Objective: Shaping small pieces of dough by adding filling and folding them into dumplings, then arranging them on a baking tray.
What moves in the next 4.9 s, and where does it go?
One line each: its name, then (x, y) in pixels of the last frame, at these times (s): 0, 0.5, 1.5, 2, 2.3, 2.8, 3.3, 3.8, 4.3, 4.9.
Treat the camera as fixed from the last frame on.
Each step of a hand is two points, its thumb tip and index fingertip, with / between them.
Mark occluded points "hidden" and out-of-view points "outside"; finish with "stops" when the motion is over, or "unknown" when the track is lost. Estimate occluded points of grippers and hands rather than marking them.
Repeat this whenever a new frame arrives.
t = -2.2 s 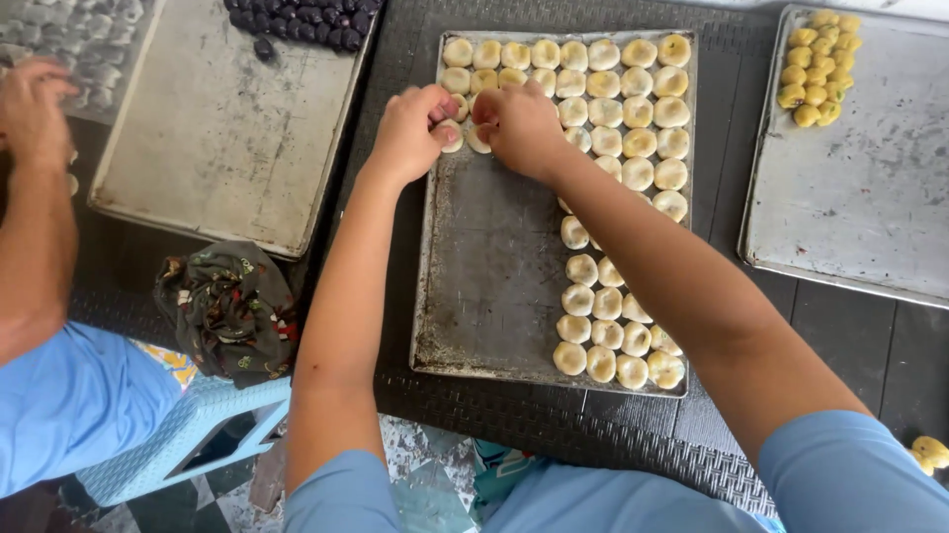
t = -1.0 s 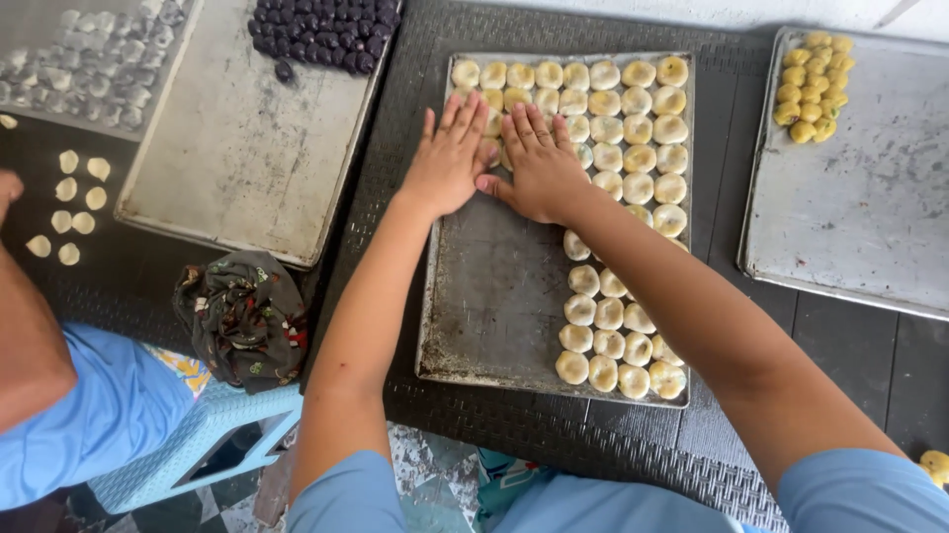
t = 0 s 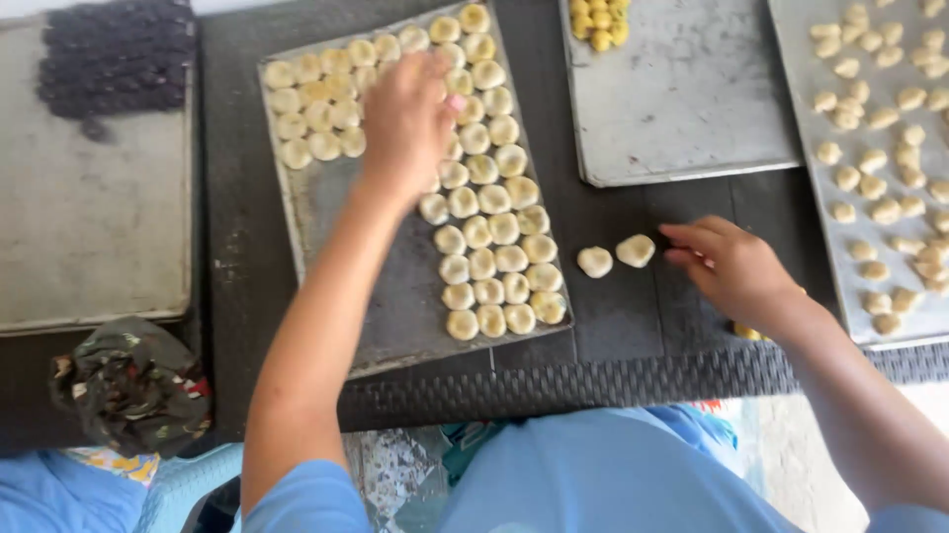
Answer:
round pale dumpling: (595, 262) (510, 230) (350, 168) hidden hidden hidden (354, 168) stops
round pale dumpling: (635, 250) (636, 256) (386, 160) stops
left hand: (456, 86)/(447, 65) (598, 283)/(604, 254) (351, 165)/(348, 144) (366, 194)/(360, 151) (370, 201)/(361, 152) (370, 189)/(356, 139) (300, 185)/(265, 143) (321, 223)/(276, 186) stops
right hand: (676, 255)/(664, 229) (631, 265)/(631, 248) (376, 160)/(364, 149) (385, 168)/(364, 151) (385, 169)/(355, 138) (377, 194)/(356, 144) (337, 187)/(339, 118) (316, 141)/(331, 83) (357, 101)/(382, 40) (369, 115)/(390, 46)

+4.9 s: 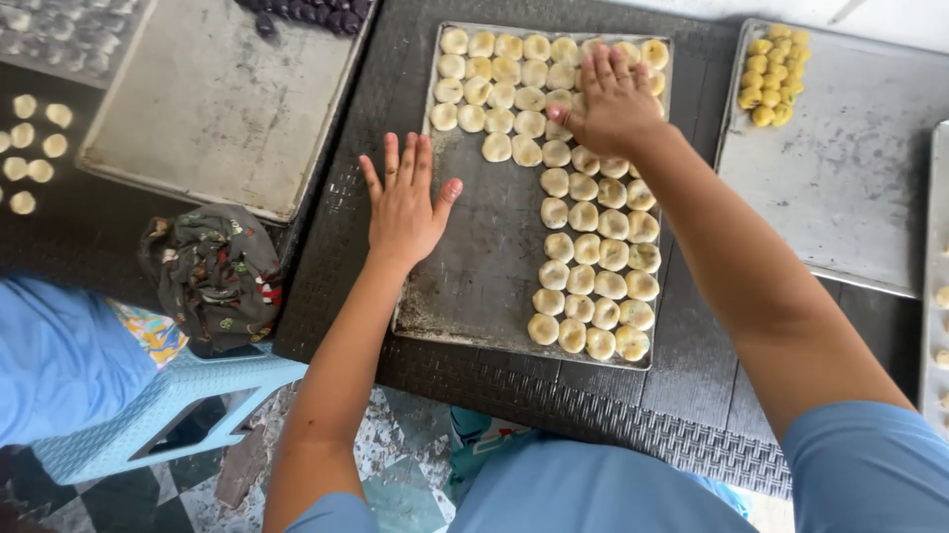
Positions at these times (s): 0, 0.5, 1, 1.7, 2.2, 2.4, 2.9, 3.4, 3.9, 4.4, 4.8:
left hand: (461, 183)/(424, 136) (458, 183)/(425, 136) (461, 182)/(429, 140) (459, 178)/(430, 135) (495, 220)/(490, 170) (583, 366)/(584, 293) (592, 369)/(566, 282) (599, 380)/(570, 299) (583, 301)/(574, 245) (576, 260)/(568, 208) (584, 216)/(568, 165)
right hand: (548, 105)/(584, 51) (534, 121)/(556, 77) (519, 223)/(563, 152) (605, 221)/(637, 163) (584, 346)/(633, 265) (571, 370)/(599, 279) (590, 333)/(590, 243) (588, 382)/(580, 290) (575, 315)/(570, 238) (582, 274)/(578, 207) (583, 224)/(596, 156)

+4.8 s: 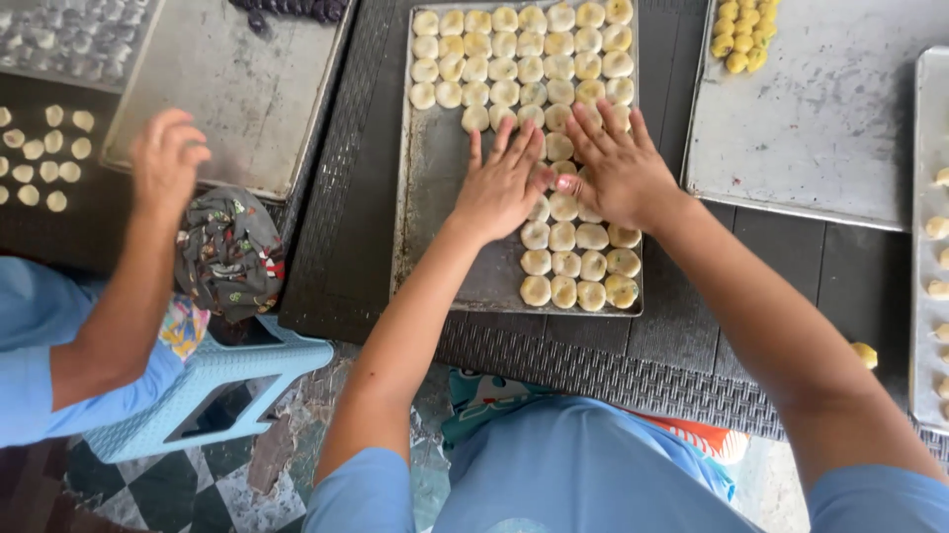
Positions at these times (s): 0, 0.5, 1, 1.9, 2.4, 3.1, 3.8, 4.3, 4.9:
metal baking tray of dumplings: (520, 151) (520, 151) (520, 151) (556, 202) (522, 70) (511, 65) stops
bunch of yellow filling balls: (744, 30) (744, 30) (744, 30) (744, 30) (744, 30) (728, 54) (745, 101) (785, 303) (800, 301)
left hand: (555, 173)/(542, 129) (555, 156)/(549, 100) (403, 244)/(376, 232) (543, 342)/(545, 338) (623, 164)/(627, 180) (696, 207)/(675, 199) (697, 205)/(677, 199) (691, 203)/(673, 184) (696, 203)/(677, 188)
right hand: (553, 180)/(566, 116) (536, 163)/(557, 101) (642, 199)/(657, 177) (872, 107)/(773, 149) (720, 159)/(730, 126) outside (704, 75)/(708, 76) (778, 296)/(772, 274) (832, 280)/(824, 260)

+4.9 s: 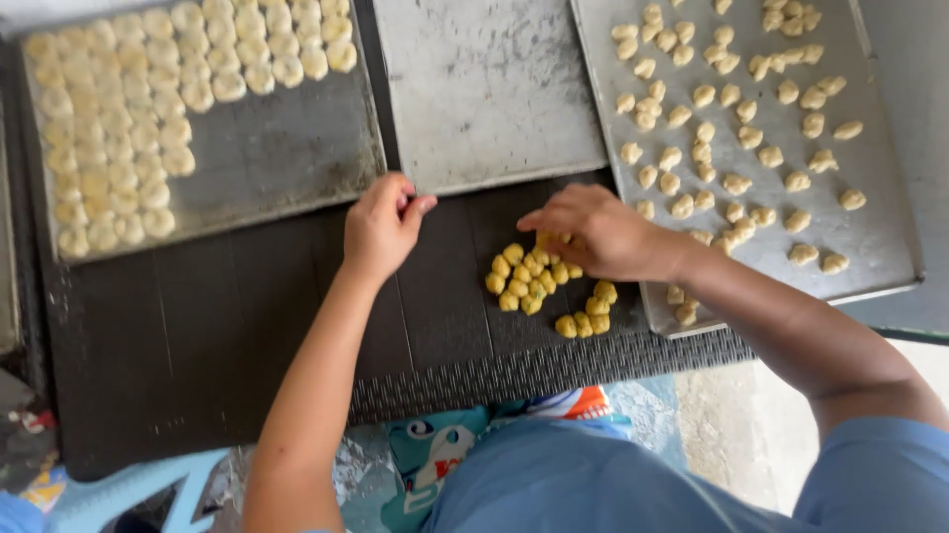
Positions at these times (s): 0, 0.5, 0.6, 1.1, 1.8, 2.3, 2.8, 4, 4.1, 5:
pale dough piece: hidden hidden hidden hidden (520, 320) (465, 322) (469, 316) (450, 314) (446, 312) (454, 310)
yellow filling ball: hidden hidden hidden hidden (468, 271) (468, 271) (456, 304) hidden hidden hidden
left hand: (435, 202)/(409, 195) (439, 368)/(428, 352) (432, 371)/(425, 360) (416, 376)/(415, 375) (413, 352)/(415, 344) (452, 377)/(440, 321) (445, 329)/(441, 315) (412, 346)/(401, 328) (424, 348)/(402, 316) (379, 322)/(377, 306)
right hand: (542, 248)/(527, 233) (563, 399)/(562, 381) (568, 403)/(564, 392) (433, 306)/(457, 299) (474, 329)/(468, 322) (438, 366)/(439, 317) (449, 311)/(446, 292) (427, 332)/(428, 324) (430, 320)/(430, 313) (419, 324)/(428, 282)

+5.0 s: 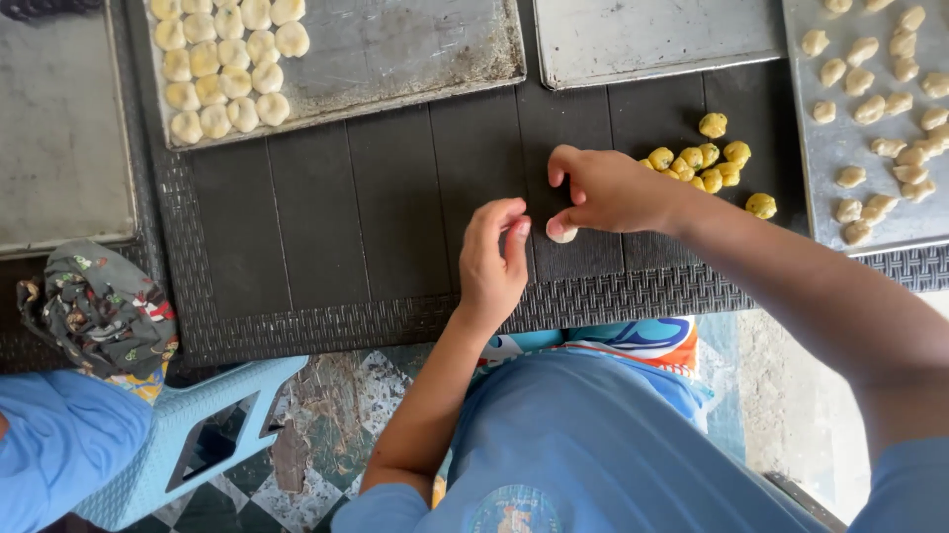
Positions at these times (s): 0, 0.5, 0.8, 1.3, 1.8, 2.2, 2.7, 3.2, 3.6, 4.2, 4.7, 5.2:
pale dough piece: (562, 230) (560, 237) (559, 238) (470, 129) stops
pale dough piece: hidden hidden hidden (880, 145) (606, 227) (609, 238) (608, 239) (603, 242) (601, 247) (588, 229) (567, 235) (559, 241)
yellow filling ball: (713, 126) (713, 126) (713, 126) (713, 126) (713, 126) (673, 140) (618, 160) hidden hidden hidden hidden hidden
left hand: (519, 222)/(522, 202) (543, 223)/(546, 207) (563, 244)/(564, 240) (553, 204)/(555, 183) (618, 296)/(611, 229) (616, 289)/(617, 235) (601, 266)/(607, 232) (595, 231)/(597, 227) (598, 249)/(604, 232) (606, 251)/(592, 206) (570, 241)/(568, 236) (572, 260)/(538, 200)
right hand: (551, 231)/(559, 187) (549, 229)/(555, 195) (843, 152)/(831, 139) (837, 172)/(841, 172) (600, 268)/(613, 230) (698, 135)/(713, 97) (615, 158)/(616, 143) (605, 262)/(609, 250) (599, 247)/(603, 238) (593, 223)/(590, 216) (580, 237)/(568, 219) (552, 249)/(558, 205)

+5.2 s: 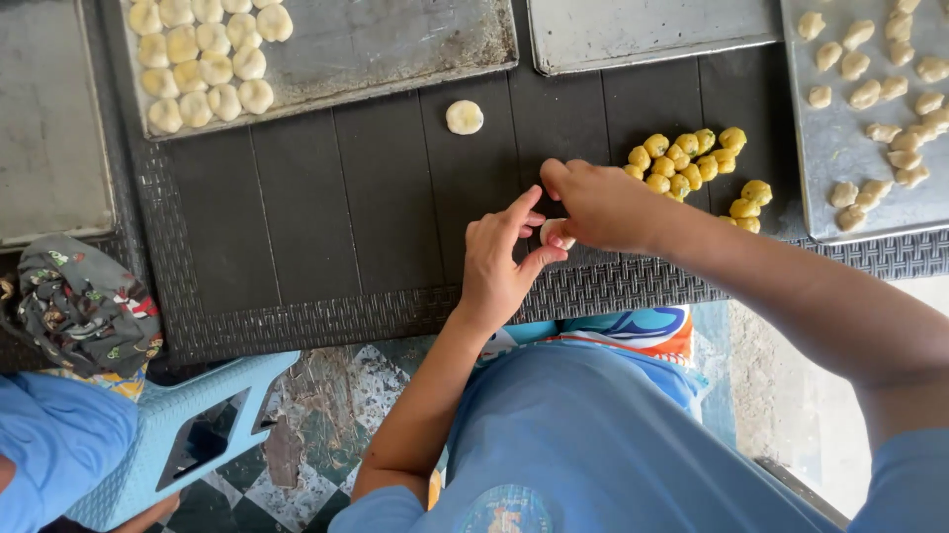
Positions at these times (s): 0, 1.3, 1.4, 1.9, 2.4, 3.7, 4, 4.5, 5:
pale dough piece: (556, 234) (428, 147) stops
pale dough piece: hidden (597, 220) (575, 231) (585, 234) (583, 233) (583, 205) (558, 225) (558, 221) (558, 231)
yellow filling ball: (733, 139) (733, 139) (733, 139) (733, 139) (721, 163) hidden hidden hidden hidden
left hand: (569, 253)/(536, 191) (547, 223)/(562, 203) (573, 245)/(580, 206) (595, 292)/(590, 226) (574, 242)/(577, 215) (590, 216)/(578, 194) (557, 232)/(553, 223) (550, 227)/(553, 190) (519, 215)/(532, 199)
right hand: (549, 242)/(555, 198) (599, 223)/(592, 204) (584, 238)/(577, 226) (703, 163)/(706, 122) (712, 175)/(716, 166) (588, 204)/(585, 198) (558, 231)/(558, 213) (561, 223)/(563, 203) (552, 244)/(557, 194)

